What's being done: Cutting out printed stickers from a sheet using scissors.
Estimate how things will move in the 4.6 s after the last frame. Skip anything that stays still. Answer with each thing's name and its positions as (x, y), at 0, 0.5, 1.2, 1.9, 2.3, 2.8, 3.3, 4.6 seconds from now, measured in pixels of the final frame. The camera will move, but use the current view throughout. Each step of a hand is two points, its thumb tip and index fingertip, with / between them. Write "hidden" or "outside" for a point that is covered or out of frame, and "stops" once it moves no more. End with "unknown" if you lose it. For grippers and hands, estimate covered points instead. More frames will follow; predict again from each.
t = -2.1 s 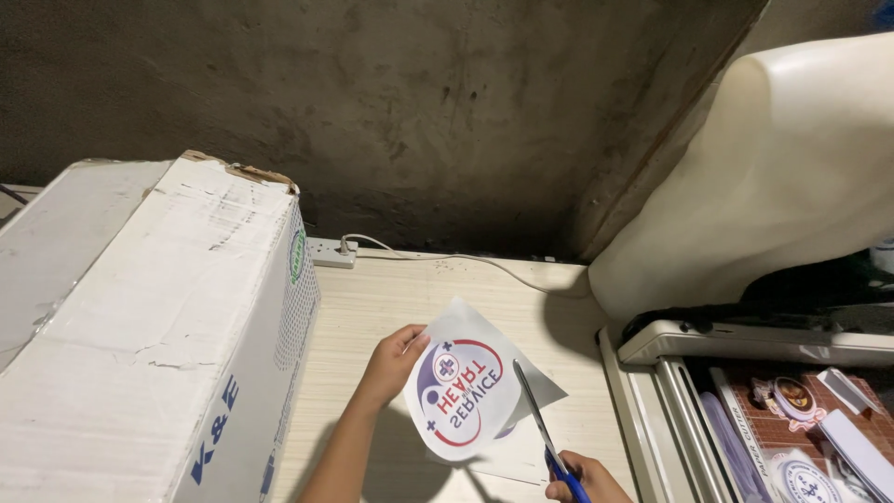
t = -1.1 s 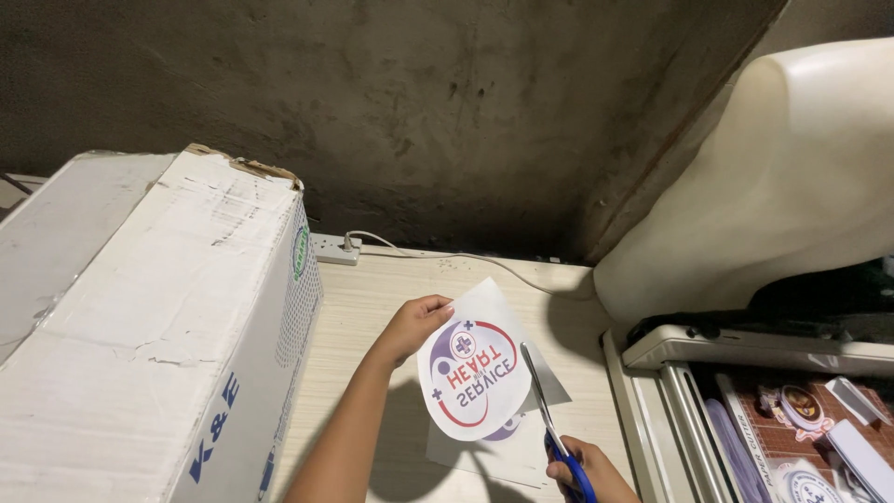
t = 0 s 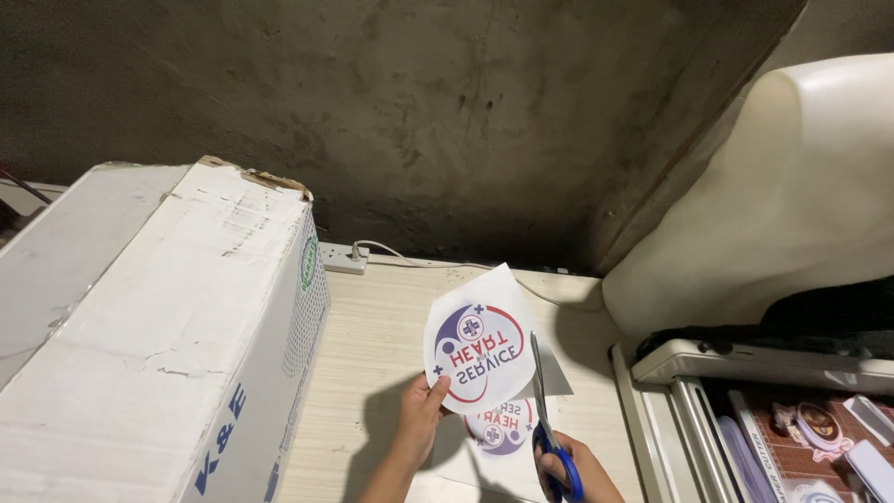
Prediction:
blue-handled scissors: (545, 425) (549, 422) (547, 430) (546, 432) (551, 430) (551, 434) (555, 420) (544, 378)
round Service Heart sticker: (479, 351) (489, 361) (482, 362) (480, 366) (487, 372) (483, 373) (487, 357) (480, 319)
white paper offcut: (553, 377) (563, 391) (532, 406) (528, 416) (536, 417) (533, 420) (549, 320) (547, 295)
left hand: (446, 377)/(458, 374) (454, 383)/(465, 381) (441, 379)/(453, 376) (438, 378)/(450, 374) (443, 382)/(455, 377) (439, 377)/(451, 374) (443, 354)/(453, 355) (428, 322)/(431, 318)
right hand: (542, 452)/(541, 460) (556, 451)/(541, 459) (538, 458)/(541, 463) (548, 466)/(542, 469) (552, 460)/(544, 466) (547, 466)/(551, 472) (552, 451)/(548, 455) (532, 405)/(541, 412)

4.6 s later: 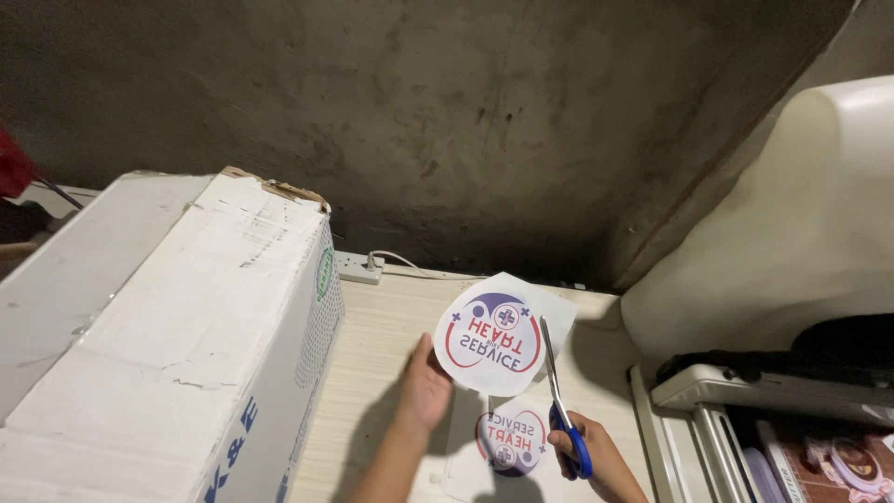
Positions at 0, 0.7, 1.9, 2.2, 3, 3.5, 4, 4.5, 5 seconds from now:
blue-handled scissors: (557, 401) (560, 389) (561, 387) (562, 390) (569, 395) (571, 401) (570, 410) (571, 412) (571, 421)
round Service Heart sticker: (492, 338) (504, 331) (507, 340) (504, 343) (505, 354) (501, 356) (496, 365) (495, 371) (490, 371)
white paper offcut: (562, 316) (575, 324) (578, 346) (575, 347) (575, 366) (570, 379) (553, 401) (552, 406) (552, 416)
left hand: (439, 339)/(442, 334) (473, 360)/(479, 351) (474, 363)/(483, 357) (470, 364)/(478, 358) (465, 366)/(474, 359) (460, 362)/(468, 357) (452, 361)/(461, 359) (453, 361)/(463, 363) (447, 358)/(456, 359)
right hand: (544, 430)/(553, 437) (555, 404)/(550, 422) (558, 403)/(549, 417) (554, 408)/(551, 423) (570, 423)/(561, 429) (563, 430)/(566, 434) (571, 443)/(572, 446) (575, 442)/(572, 447) (570, 453)/(578, 455)

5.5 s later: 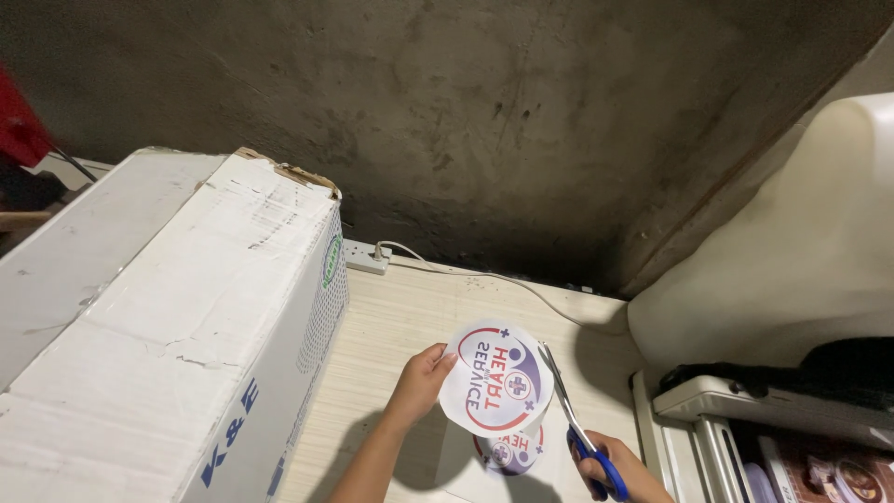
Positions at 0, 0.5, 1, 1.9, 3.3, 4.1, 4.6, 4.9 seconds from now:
blue-handled scissors: (576, 426) (572, 429) (578, 442) (572, 463) (562, 459) (540, 473) (549, 473) (540, 475)
round Service Heart sticker: (496, 377) (493, 380) (441, 379) (385, 409) stops
white paper offcut: (555, 426) (553, 432) (509, 376) (509, 376) (484, 334) (504, 332) stops
left hand: (453, 355)/(463, 356) (453, 355)/(463, 358) (419, 350)/(423, 349) (448, 400)/(439, 377) (446, 356)/(427, 348) (476, 442)/(461, 417) (475, 424)/(465, 424) (472, 430)/(459, 393)
right hand: (584, 461)/(578, 461) (570, 463)/(576, 465) (570, 474)/(576, 480) (543, 482)/(558, 492) (535, 481)/(560, 485) outside/(554, 484) stops

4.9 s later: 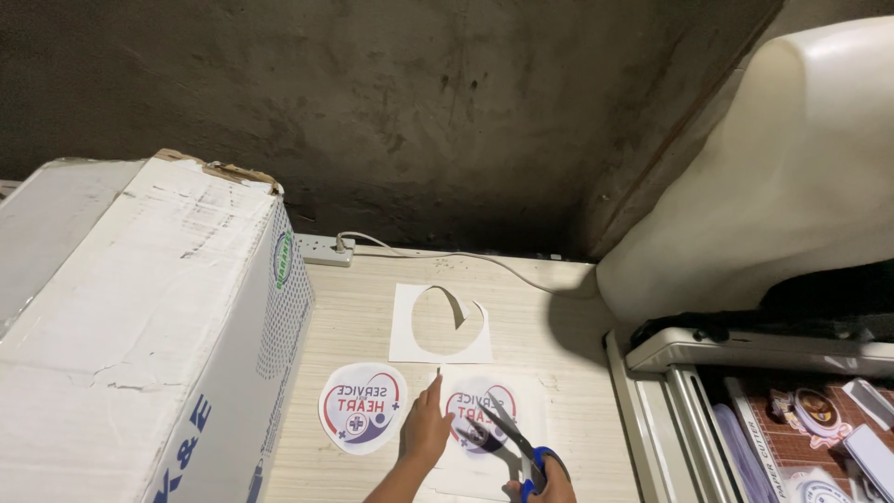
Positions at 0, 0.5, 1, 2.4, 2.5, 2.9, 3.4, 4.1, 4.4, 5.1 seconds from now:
blue-handled scissors: (525, 447) (516, 453) (517, 452) (550, 438) (546, 428) (533, 401) (534, 381) (539, 397) (544, 383) (546, 383)
square Service Heart sticker sheet: (481, 418) (481, 418) (481, 419) (469, 340) (469, 331) (481, 308) (484, 302) (480, 314) (490, 319) (495, 321)
left hand: (453, 414)/(436, 379) (450, 400)/(439, 364) (445, 397)/(433, 387) (415, 324)/(417, 323) (412, 318)/(414, 318) (419, 302)/(423, 302) (430, 304)/(433, 301) (432, 314)/(436, 310) (439, 313)/(441, 305) (443, 307)/(447, 319)
right hand: (511, 482)/(539, 453) (507, 482)/(536, 453) (510, 480)/(540, 453) (528, 464)/(547, 439) (530, 459)/(540, 437) (536, 428)/(513, 413) (531, 408)/(516, 409) (534, 427)/(525, 423) (548, 418)/(523, 409) (547, 416)/(528, 407)

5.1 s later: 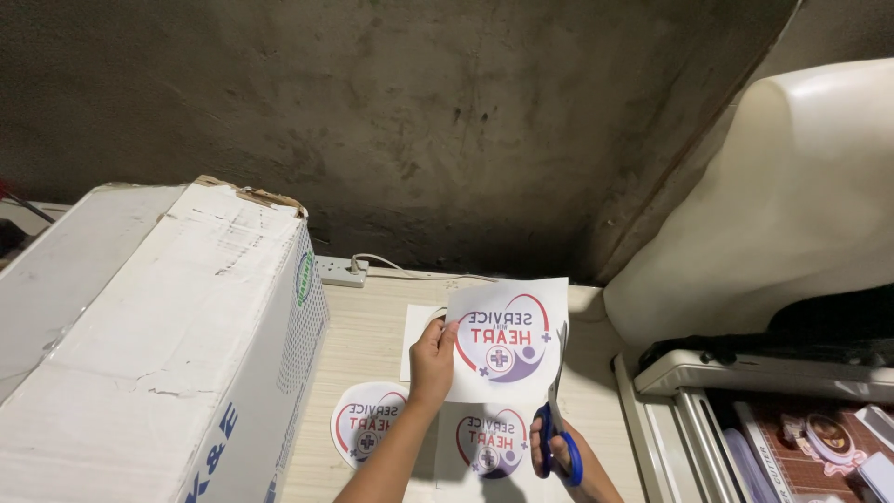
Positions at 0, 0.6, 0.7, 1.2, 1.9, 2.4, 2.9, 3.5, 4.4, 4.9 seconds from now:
blue-handled scissors: (553, 402) (568, 393) (568, 394) (590, 397) (602, 390) (600, 390) (601, 391) (602, 394) (601, 402) (600, 405)
square Service Heart sticker sheet: (504, 340) (512, 347) (509, 347) (509, 362) (508, 359) (505, 358) (506, 365) (505, 378) (508, 389) (509, 391)
left hand: (455, 324)/(458, 336) (463, 324)/(467, 331) (461, 322)/(466, 328) (464, 325)/(471, 331) (472, 320)/(478, 320) (473, 316)/(480, 317) (476, 323)/(483, 326) (483, 330)/(490, 331) (491, 333)/(497, 334) (491, 337)/(497, 336)
right hand: (554, 434)/(535, 427) (557, 418)/(555, 428) (559, 421)/(559, 430) (605, 426)/(590, 430) (627, 425)/(613, 428) (617, 425)/(616, 421) (631, 425)/(612, 425) (633, 429)/(614, 428) (634, 443)/(604, 433) (622, 445)/(609, 434)

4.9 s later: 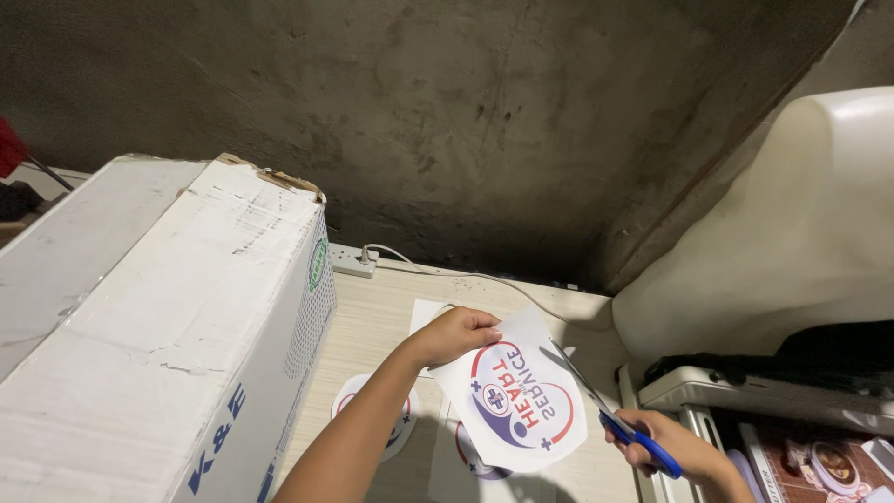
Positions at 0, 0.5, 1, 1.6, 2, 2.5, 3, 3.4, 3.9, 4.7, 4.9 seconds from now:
blue-handled scissors: (606, 412) (604, 417) (602, 418) (598, 419) (600, 420) (604, 421) (603, 419) (604, 421) (606, 419) (585, 408) (569, 413)
square Service Heart sticker sheet: (515, 393) (514, 392) (517, 397) (513, 399) (512, 402) (508, 409) (510, 417) (506, 423) (506, 423) (510, 348) (509, 345)
left hand: (500, 337)/(506, 336) (497, 336)/(503, 336) (501, 340)/(507, 338) (499, 342)/(505, 340) (499, 343)/(505, 344) (496, 349)/(504, 348) (501, 355)/(509, 353) (501, 359)/(508, 358) (501, 359)/(507, 357) (442, 367)/(484, 386) (475, 375)/(484, 377)
right hand: (628, 453)/(613, 442) (636, 458)/(604, 446) (624, 458)/(602, 446) (613, 456)/(608, 450) (609, 464)/(609, 452) (619, 470)/(621, 455) (627, 465)/(615, 452) (627, 468)/(620, 453) (627, 465)/(625, 452) (583, 446)/(582, 441) (568, 447)/(562, 444)

